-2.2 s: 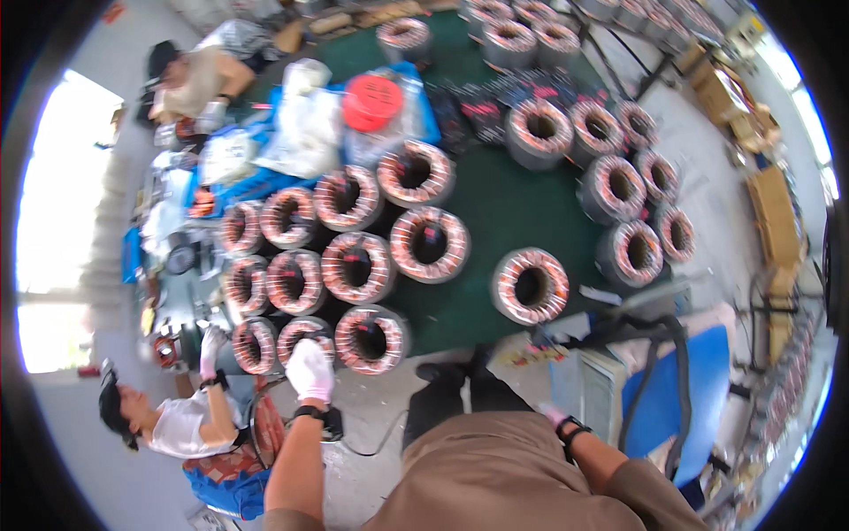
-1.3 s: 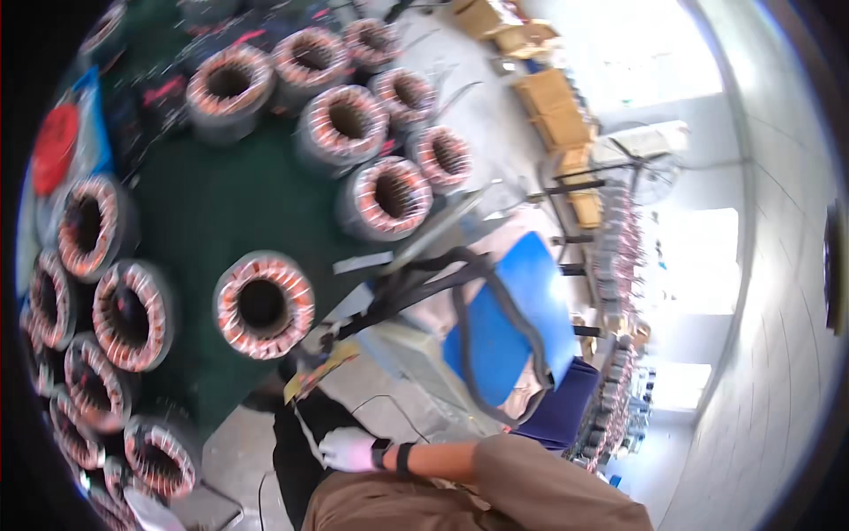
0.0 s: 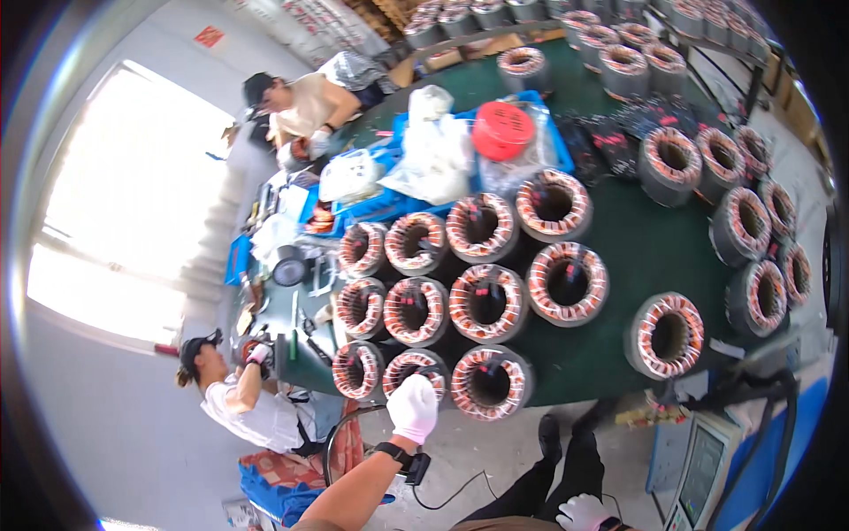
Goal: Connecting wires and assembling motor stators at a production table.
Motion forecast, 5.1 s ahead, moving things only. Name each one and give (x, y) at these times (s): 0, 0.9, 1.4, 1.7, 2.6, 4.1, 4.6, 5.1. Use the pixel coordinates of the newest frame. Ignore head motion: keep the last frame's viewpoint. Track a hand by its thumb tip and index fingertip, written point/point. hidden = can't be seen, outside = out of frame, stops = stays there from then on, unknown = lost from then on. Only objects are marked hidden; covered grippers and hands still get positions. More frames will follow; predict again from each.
left hand: (428, 384)/(427, 386) (430, 383)/(429, 384) (431, 381)/(431, 386) (433, 381)/(432, 386) (435, 382)/(433, 385) (439, 377)/(436, 384) (454, 367)/(451, 373) (447, 370)/(447, 374)

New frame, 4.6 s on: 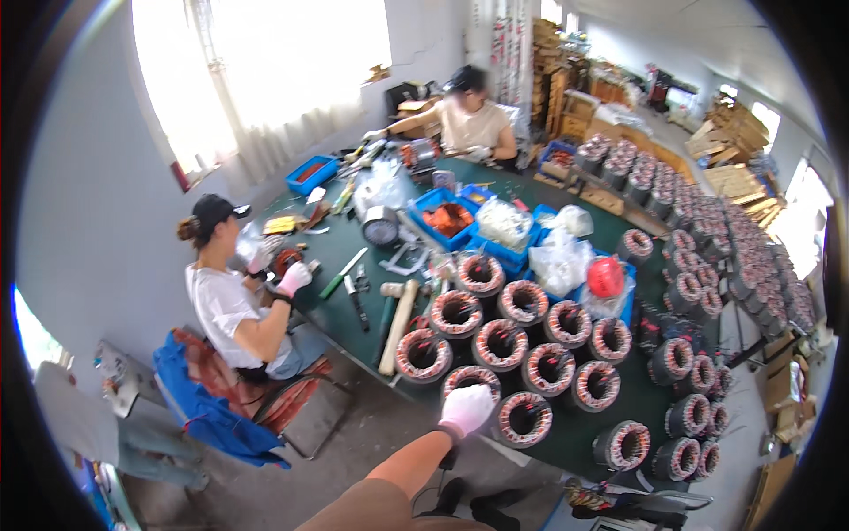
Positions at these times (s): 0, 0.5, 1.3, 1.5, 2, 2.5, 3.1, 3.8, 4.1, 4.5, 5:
copper-wound motor stator: (624, 446) (624, 446) (624, 446) (624, 446) (624, 446) (624, 446) (624, 446) (624, 446) (624, 446) (613, 443) (637, 415)
test board with alligator clips: (590, 499) (590, 499) (590, 499) (590, 499) (589, 492) (577, 508) (569, 503) outside (615, 527) (617, 523) (623, 514)
left hand: (490, 397)/(482, 400) (485, 396)/(480, 399) (494, 394)/(489, 396) (515, 442)/(516, 438) (559, 496)/(575, 475) (564, 482)/(565, 487) (553, 509)/(557, 504) (587, 494)/(585, 492) (622, 496)/(620, 498) (621, 432)/(626, 421) (634, 401)/(624, 394)
right hand: outside outside outside outside outside outside/(579, 529) (546, 516)/(560, 510) outside outside/(600, 527) outside/(603, 527) outside/(606, 524)

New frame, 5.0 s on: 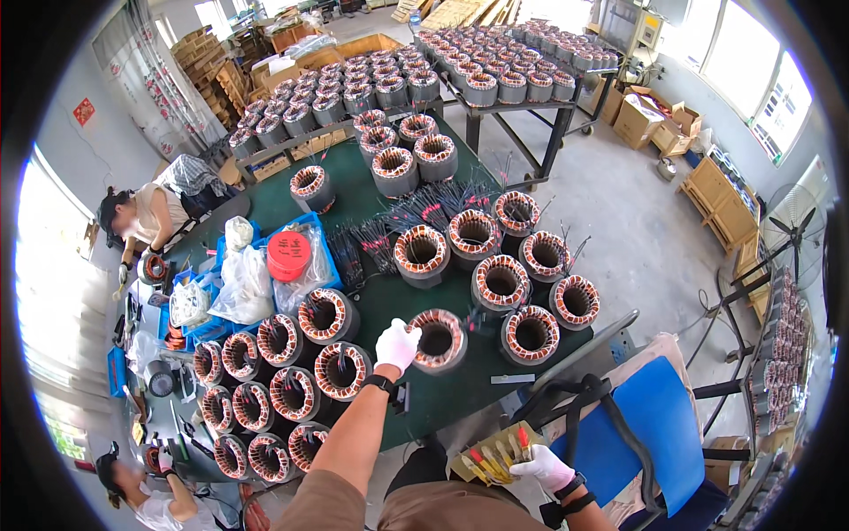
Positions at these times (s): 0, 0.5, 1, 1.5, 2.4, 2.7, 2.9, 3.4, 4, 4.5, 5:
copper-wound motor stator: (435, 341) (446, 306) stops
copper-wound motor stator: (342, 370) (342, 370) (342, 370) (366, 382) (389, 398) stops
test board with alligator clips: (497, 455) (500, 458) (482, 466) (474, 486) (423, 466) (421, 470) (424, 468) (417, 466) (442, 471) (444, 475) (433, 472)
left hand: (420, 331)/(405, 332) (448, 314)/(451, 320) (400, 376)/(384, 361) (391, 397)/(379, 395) (403, 425)/(401, 422) (387, 411)/(393, 411) (375, 398)/(383, 402) (360, 415)/(368, 412) (400, 475)/(407, 467) (402, 484)/(412, 475) (390, 417)/(395, 412)
right hand: (509, 470)/(504, 460) (510, 475)/(507, 462) (504, 478)/(499, 463) (491, 489)/(488, 474) (447, 475)/(450, 441) (456, 478)/(455, 451) (464, 473)/(455, 443) (457, 463)/(457, 443) (470, 470)/(467, 455) (470, 476)/(471, 458) (461, 468)/(463, 451)

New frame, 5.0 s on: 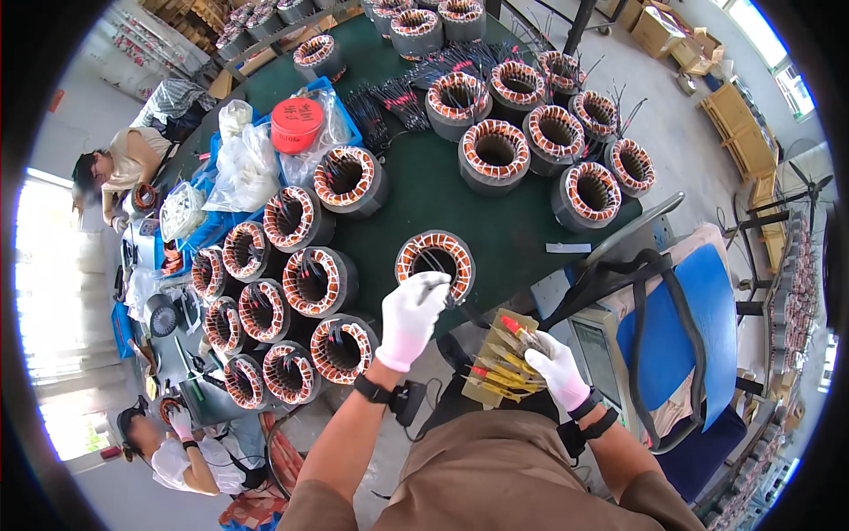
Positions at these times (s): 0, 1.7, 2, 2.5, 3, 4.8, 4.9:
left hand: (442, 290)/(448, 284) (468, 332)/(473, 321) (470, 337)/(466, 334) (476, 335)/(464, 336) (469, 340)/(470, 335) (492, 315)/(500, 311) (493, 316)/(501, 312)
right hand: (525, 355)/(522, 335) (529, 344)/(529, 311) (541, 334)/(547, 295) (522, 363)/(531, 307) (524, 366)/(535, 311) (447, 322)/(429, 301) (448, 322)/(430, 302)

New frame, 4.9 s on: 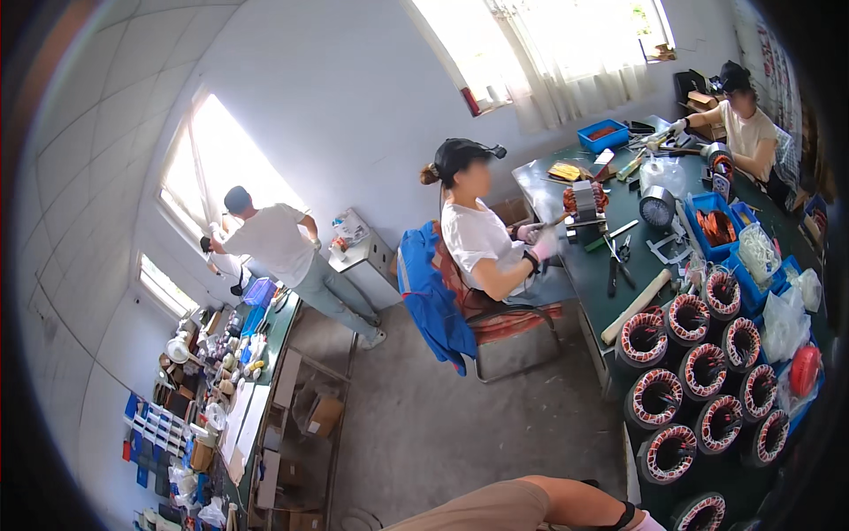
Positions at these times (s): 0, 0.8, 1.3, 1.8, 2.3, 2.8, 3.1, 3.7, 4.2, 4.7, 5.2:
left hand: outside outside (670, 522)/(686, 514) outside outside outside outside (673, 525)/(677, 514) (683, 526)/(682, 526) (706, 517)/(694, 521) outside
right hand: outside/(683, 517) outside outside outside outside outside outside outside outside outside outside

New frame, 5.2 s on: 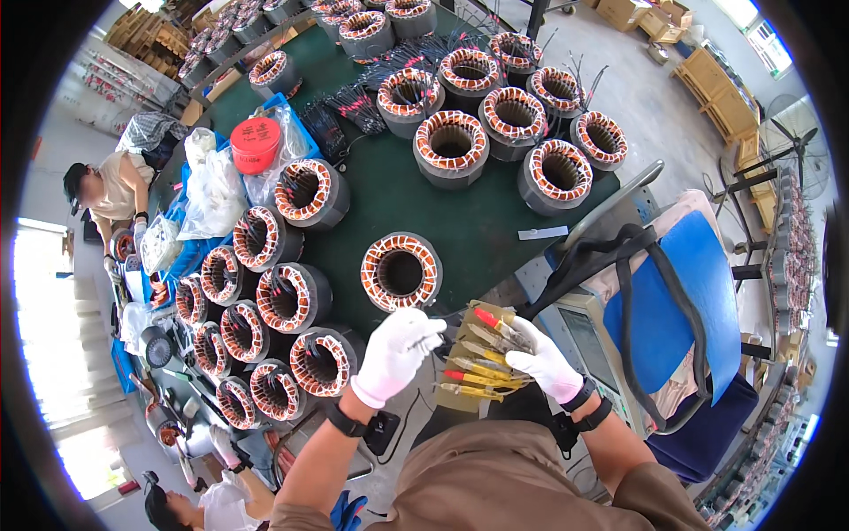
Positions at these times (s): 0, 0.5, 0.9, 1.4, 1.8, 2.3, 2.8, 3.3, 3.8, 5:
test board with alligator clips: (480, 357) (478, 358) (482, 353) (481, 355) (479, 351) (481, 352) (495, 332) (501, 330) (501, 329) (464, 317)
left hand: (434, 336)/(439, 327) (445, 337)/(437, 334) (433, 338)/(431, 329) (432, 359)/(434, 351) (439, 361)/(435, 357) (418, 365)/(408, 331) (475, 384)/(486, 368) (428, 367)/(436, 352) (453, 336)/(453, 330) (353, 385)/(353, 369)
right hand: (505, 359)/(497, 321) (503, 358)/(501, 321) (507, 358)/(512, 311) (503, 380)/(505, 318) (500, 374)/(504, 317) (502, 377)/(508, 317) (541, 365)/(543, 344) (515, 354)/(503, 332) (513, 347)/(500, 326) (510, 383)/(517, 372)

